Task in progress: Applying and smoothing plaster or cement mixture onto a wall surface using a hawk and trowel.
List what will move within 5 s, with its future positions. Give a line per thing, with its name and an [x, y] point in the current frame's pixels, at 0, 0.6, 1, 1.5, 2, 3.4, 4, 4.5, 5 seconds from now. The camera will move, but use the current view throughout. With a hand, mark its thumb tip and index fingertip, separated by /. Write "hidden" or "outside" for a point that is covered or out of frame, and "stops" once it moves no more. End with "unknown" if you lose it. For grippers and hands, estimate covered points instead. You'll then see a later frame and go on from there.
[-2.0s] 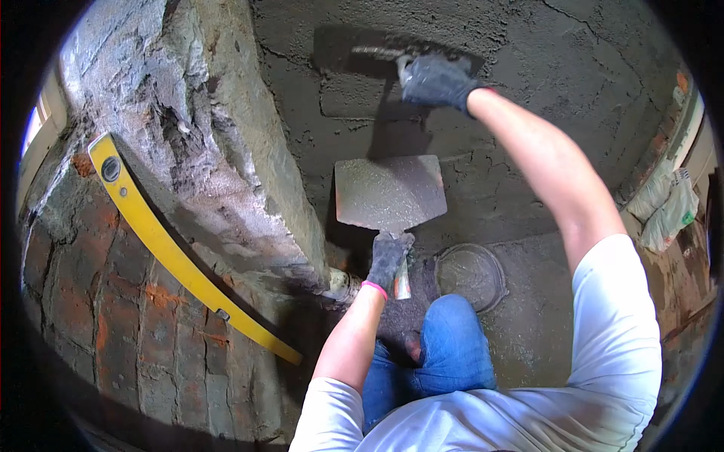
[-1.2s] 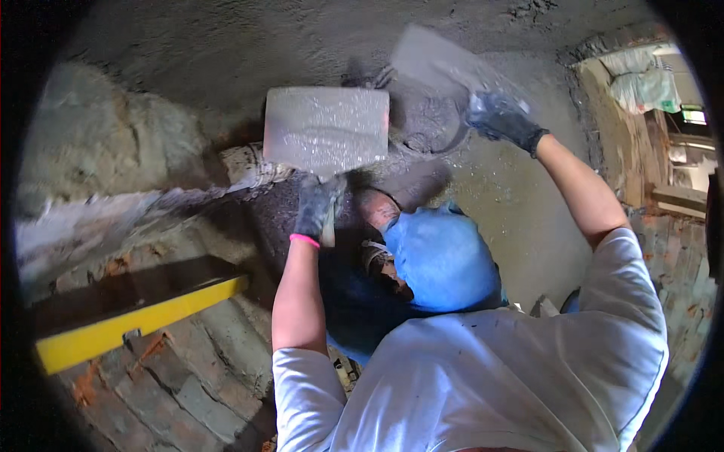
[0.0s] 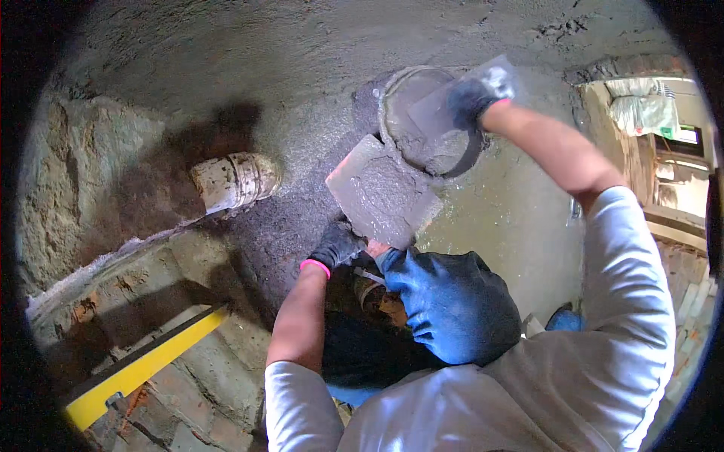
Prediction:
square plastering hawk: [382, 192] [375, 191] [346, 108] outside [170, 42] [151, 27] [157, 23] [326, 15] [285, 21]
long steel plastering trowel: [462, 97] [455, 121] [461, 96] [470, 10] hidden hidden outside hidden hidden
left hand: [368, 241]/[368, 229] [359, 242]/[360, 229] [350, 187]/[346, 177] [338, 199]/[325, 183] [253, 142]/[242, 139] [257, 137]/[245, 150] [264, 137]/[255, 148] [393, 132]/[385, 150] [362, 109]/[354, 111]
right hand: [457, 119]/[456, 114] [461, 144]/[465, 135] [465, 165]/[469, 153] [457, 39]/[445, 5] unknown

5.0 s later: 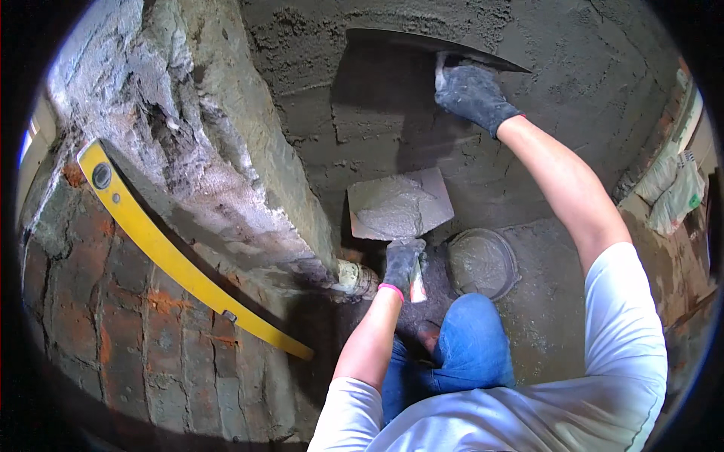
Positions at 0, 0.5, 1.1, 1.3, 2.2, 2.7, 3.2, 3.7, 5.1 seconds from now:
square plastering hawk: [399, 205] [380, 202] [367, 204] [384, 209] [375, 219] [376, 235] [405, 270] [404, 279] [405, 250]
long steel plastering trowel: [439, 49] [427, 218] [453, 217] [466, 206] [371, 119] [394, 76] [357, 246] [323, 217] [353, 92]
left hand: [423, 242]/[420, 243] [404, 250]/[403, 249] [394, 248]/[391, 247] [401, 258]/[400, 261] [396, 257]/[395, 255] [391, 274]/[390, 271] [413, 305]/[412, 300] [417, 314]/[417, 313] [416, 292]/[412, 284]
right hand: [443, 88]/[442, 63] [445, 246]/[438, 221] [465, 230]/[459, 216] [464, 219]/[459, 204] [379, 154]/[379, 139] [385, 129]/[389, 127] [339, 257]/[337, 256] [338, 177]/[328, 179] [364, 117]/[369, 107]

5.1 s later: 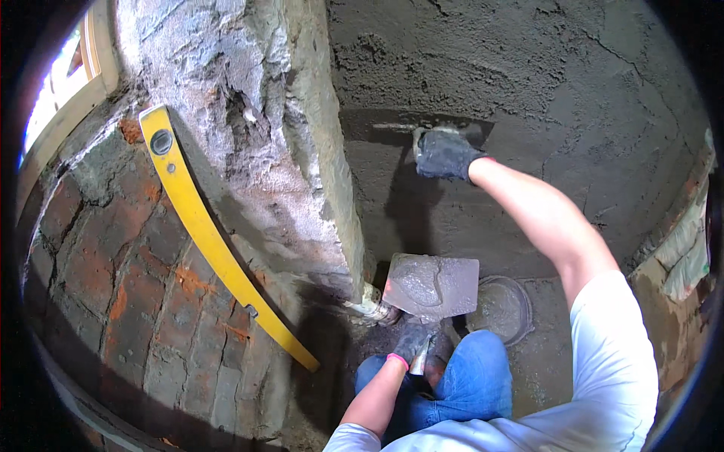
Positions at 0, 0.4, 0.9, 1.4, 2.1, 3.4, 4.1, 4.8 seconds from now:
square plastering hawk: [432, 286] [441, 262] [426, 234] [439, 271] [444, 251] [463, 265] [444, 283] [455, 273]
long steel plastering trowel: [415, 128] [427, 48] [474, 224] [445, 207] [495, 195] [483, 253] [482, 219] [516, 213]
left hand: [434, 327]/[432, 319] [444, 304]/[440, 304] [432, 282]/[428, 280] [444, 313]/[443, 310] [458, 289]/[455, 287] [463, 303]/[458, 299] [443, 320]/[442, 315] [460, 307]/[459, 308]
right hand: [422, 154]/[427, 145] [433, 82]/[439, 76] [481, 256]/[478, 235] [448, 233]/[453, 224] [495, 213]/[501, 207] [481, 287]/[483, 283] [493, 242]/[496, 239] [523, 231]/[523, 219]

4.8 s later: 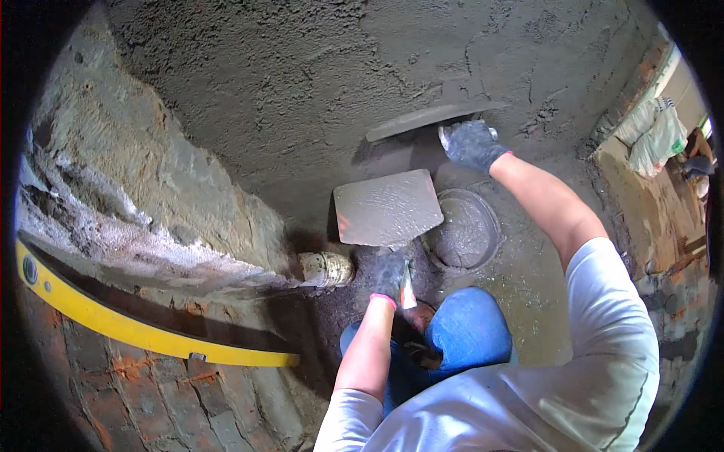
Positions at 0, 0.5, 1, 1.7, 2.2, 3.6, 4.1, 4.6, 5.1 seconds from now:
square plastering hawk: [387, 209] [386, 213] [386, 279] [424, 290] [419, 292] [381, 163] [388, 166] [383, 178] [370, 193]
long steel plastering trowel: [436, 119] [428, 143] [488, 206] [465, 233] [463, 225] [452, 89] outside [440, 86] outside
left hand: [406, 246]/[406, 246] [410, 254]/[408, 253] [368, 320]/[369, 317] [420, 325]/[418, 312] [405, 323]/[407, 317] [411, 224]/[407, 218] [421, 216]/[420, 219] [414, 225]/[413, 229] [397, 244]/[398, 247]
right hand: [452, 138]/[448, 123] [443, 168]/[444, 156] [493, 225]/[495, 221] [475, 252]/[474, 245] [463, 240]/[464, 235] [464, 119]/[462, 100] [456, 25]/[447, 1] [460, 115]/[454, 91] [470, 47]/[467, 39]

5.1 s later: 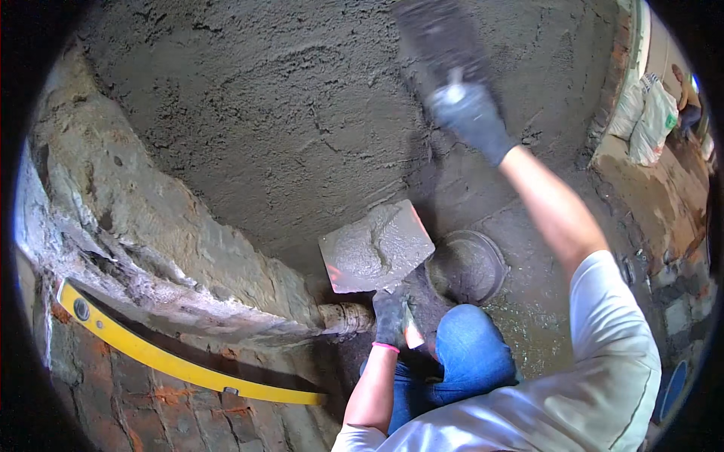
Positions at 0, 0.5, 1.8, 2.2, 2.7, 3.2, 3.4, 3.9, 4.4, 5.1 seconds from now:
square plastering hawk: [377, 247] [371, 243] [423, 212] [426, 272] [402, 278] [389, 280] [394, 275] [404, 254] [399, 265] [407, 272]
long steel plastering trowel: [445, 51] [430, 73] [464, 183] [458, 180] [449, 104] [422, 194] [413, 173] [424, 194] [407, 242] [498, 193]
left hand: [405, 288]/[405, 290] [403, 284]/[402, 285] [420, 275]/[409, 270] [434, 318]/[440, 317] [417, 316]/[416, 316] [410, 318]/[408, 319] [413, 316]/[411, 317] [424, 290]/[423, 288] [423, 307]/[419, 303] [400, 316]/[399, 317]
right hand: [435, 108]/[431, 102] [435, 114]/[432, 107] [481, 215]/[477, 192] [462, 192]/[461, 180] [464, 135]/[463, 118] [435, 213]/[428, 200] [433, 190]/[425, 175] [436, 219]/[439, 206] [424, 277]/[419, 261] [489, 206]/[488, 188]

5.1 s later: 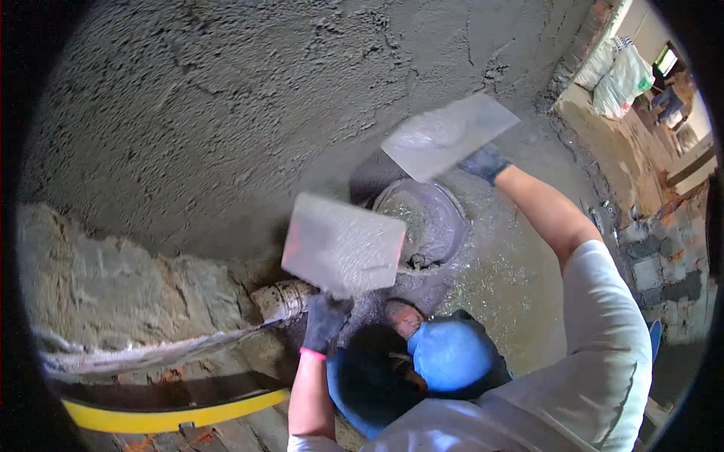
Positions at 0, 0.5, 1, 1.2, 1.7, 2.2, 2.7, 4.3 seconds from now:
square plastering hawk: [343, 244] [327, 265] [344, 255] [327, 271] [323, 271] [331, 232] [385, 300] [349, 257]
long steel plastering trowel: [450, 137] [401, 78] outside [379, 95] [310, 159] [363, 218] [441, 190] [419, 216]
left hand: [343, 301]/[343, 302] [348, 312]/[349, 310] [369, 301]/[367, 300] [358, 311]/[356, 314] [355, 310]/[351, 306] [360, 276]/[361, 274] [377, 342]/[376, 341] [364, 312]/[363, 315]
right hand: [441, 153]/[437, 132] [430, 103]/[415, 80] [438, 12]/outside [385, 109]/[377, 84] [341, 173]/[333, 156] [377, 248]/[380, 241] [440, 204]/[440, 197] [432, 272]/[437, 261]

